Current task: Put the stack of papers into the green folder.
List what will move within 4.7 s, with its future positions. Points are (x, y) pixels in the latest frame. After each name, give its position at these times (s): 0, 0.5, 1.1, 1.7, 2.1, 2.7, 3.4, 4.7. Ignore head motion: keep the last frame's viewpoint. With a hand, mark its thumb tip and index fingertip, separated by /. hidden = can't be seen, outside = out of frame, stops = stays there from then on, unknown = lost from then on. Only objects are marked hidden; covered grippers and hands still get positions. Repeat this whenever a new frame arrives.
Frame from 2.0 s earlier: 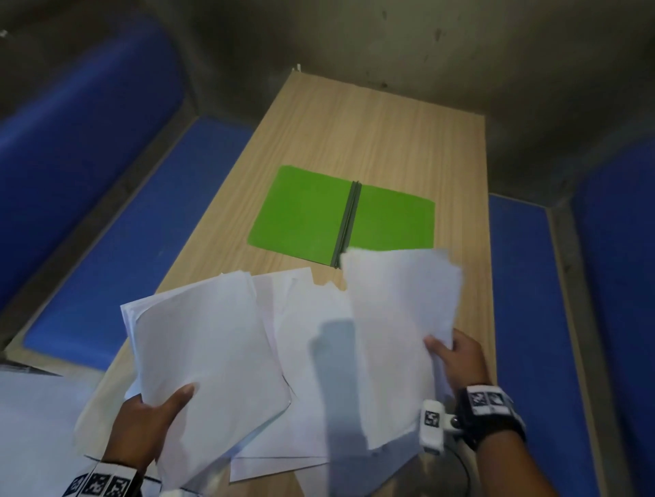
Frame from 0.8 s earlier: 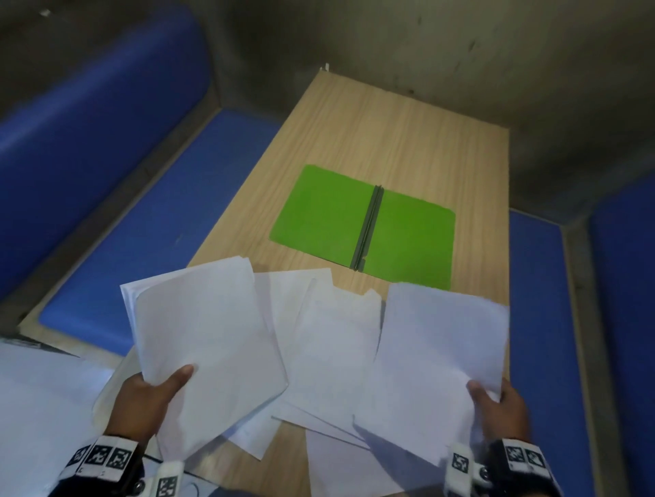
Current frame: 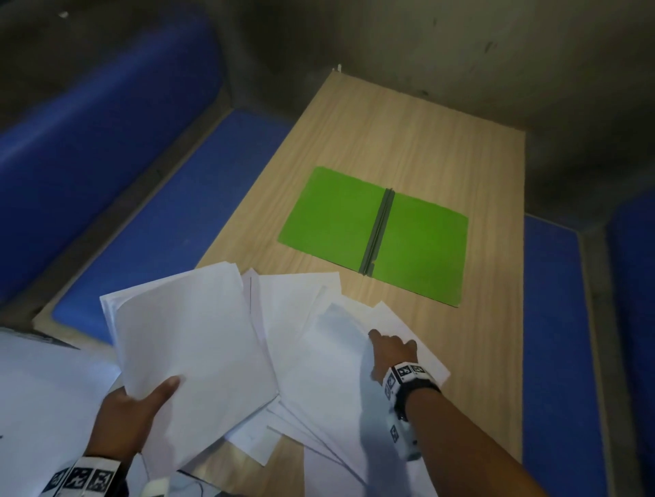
stack of white papers: (192, 357) (189, 341) (203, 347) (164, 337) (216, 346) (263, 364) (314, 380) (403, 371)
bunch of white sheets: (338, 395) (427, 352) (355, 442) (384, 413) (350, 388) (324, 367) hidden hidden
left hand: (180, 378)/(162, 385) (179, 359)/(163, 363) (192, 364)/(175, 370) (156, 359)/(140, 367) (201, 361)/(187, 372) (254, 383)/(244, 386) (283, 402)/(280, 397) (379, 369)/(367, 342)
right hand: (378, 365)/(373, 341) (459, 356)/(463, 344) (389, 426)/(396, 400) (410, 406)/(426, 410) (382, 388)/(420, 400) (355, 367)/(371, 382) (377, 382)/(393, 375) (416, 380)/(436, 365)

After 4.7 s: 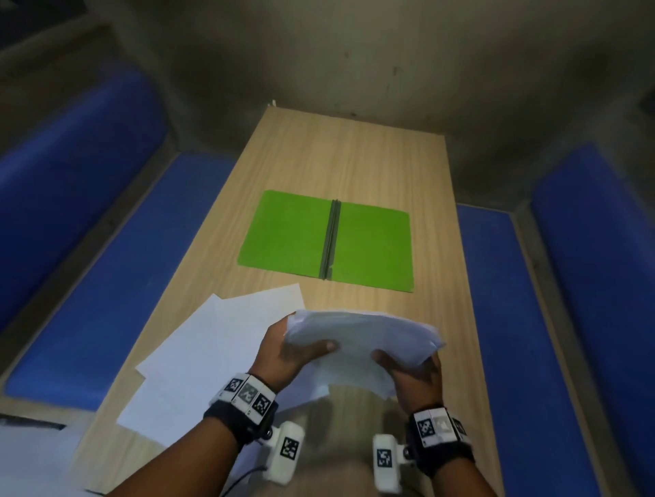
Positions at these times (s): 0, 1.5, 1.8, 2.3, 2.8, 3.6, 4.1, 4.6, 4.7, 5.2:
stack of white papers: (360, 346) (374, 365) (372, 362) (370, 369) (258, 358) (85, 443) (68, 445) (37, 427) (33, 427) (29, 456)
loose white sheets: (210, 361) (210, 361) (210, 361) (210, 361) (210, 361) (232, 356) (226, 388) (247, 396) (241, 402) (226, 412)
left hand: (337, 347)/(324, 327) (352, 363)/(333, 335) (346, 365)/(334, 342) (342, 377)/(336, 358) (226, 370)/(220, 374) (61, 462)/(54, 480) (46, 461)/(36, 480) (21, 442)/(10, 470) (20, 439)/(6, 469) (9, 474)/outside
right hand: (371, 350)/(392, 339) (388, 365)/(407, 357) (394, 372)/(405, 348) (371, 388)/(384, 370) (295, 341)/(302, 328) (289, 333)/(294, 330) (265, 381)/(279, 347) (295, 384)/(295, 372) (293, 377)/(290, 365) (275, 388)/(278, 367)

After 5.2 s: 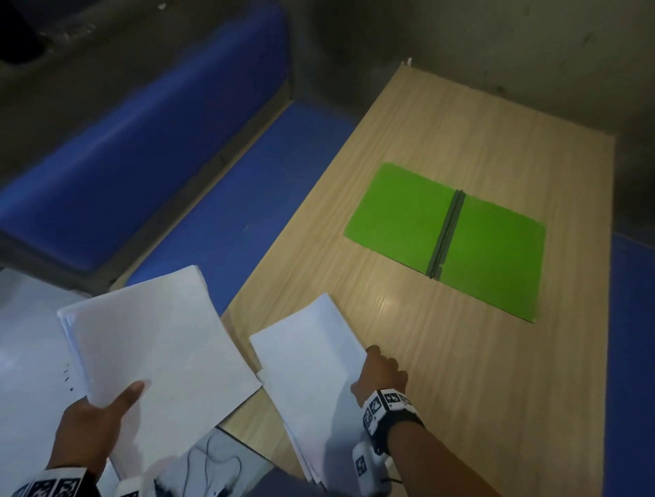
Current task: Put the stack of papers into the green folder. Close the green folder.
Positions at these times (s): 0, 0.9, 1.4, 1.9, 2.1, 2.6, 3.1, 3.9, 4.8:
green folder: (446, 236) (446, 236) (446, 236) (446, 236) (446, 236) (446, 236) (446, 236) (442, 249) (380, 373)
stack of white papers: (159, 367) (422, 395) (461, 366) (483, 373) (487, 368) (457, 358) (467, 351) (519, 369) (441, 405)
left hand: (145, 379)/(128, 400) (390, 349)/(399, 353) (442, 359)/(432, 335) (448, 342)/(434, 307) (449, 309)/(445, 316) (431, 360)/(423, 328) (450, 326)/(437, 312) (428, 297)/(423, 274) (331, 369)/(293, 328)
right hand: (364, 376)/(368, 355) (452, 408)/(464, 389) (490, 393)/(508, 377) (553, 396)/(564, 373) (580, 379)/(552, 372) (486, 372)/(508, 355) (512, 368)/(517, 353) (549, 426)/(557, 411) (469, 453)/(488, 444)

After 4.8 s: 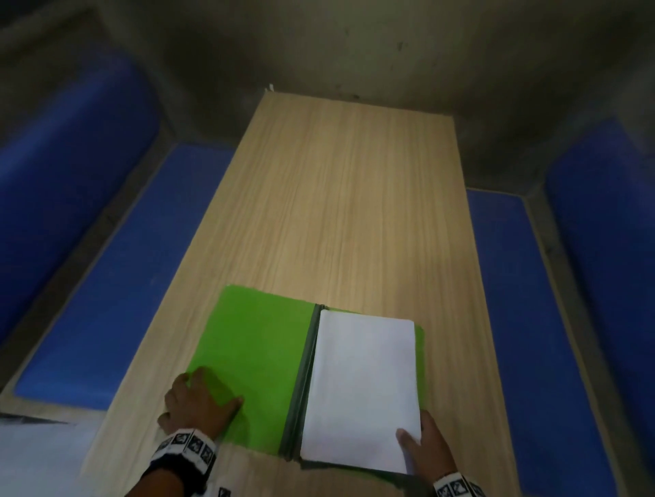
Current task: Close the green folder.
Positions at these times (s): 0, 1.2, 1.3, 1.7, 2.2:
green folder: (302, 381) (349, 390) (358, 389) (367, 392) (410, 344)
stack of white papers: (362, 389) (375, 391) (397, 393) hidden hidden
left hand: (246, 397)/(201, 370) (307, 420)/(307, 405) (325, 433)/(322, 409) (332, 438)/(323, 417) (380, 389)/(366, 365)
right hand: (391, 424)/(411, 408) (410, 401)/(410, 397) (416, 393)/(404, 408) (410, 434)/(418, 409) (461, 391)/(460, 366)

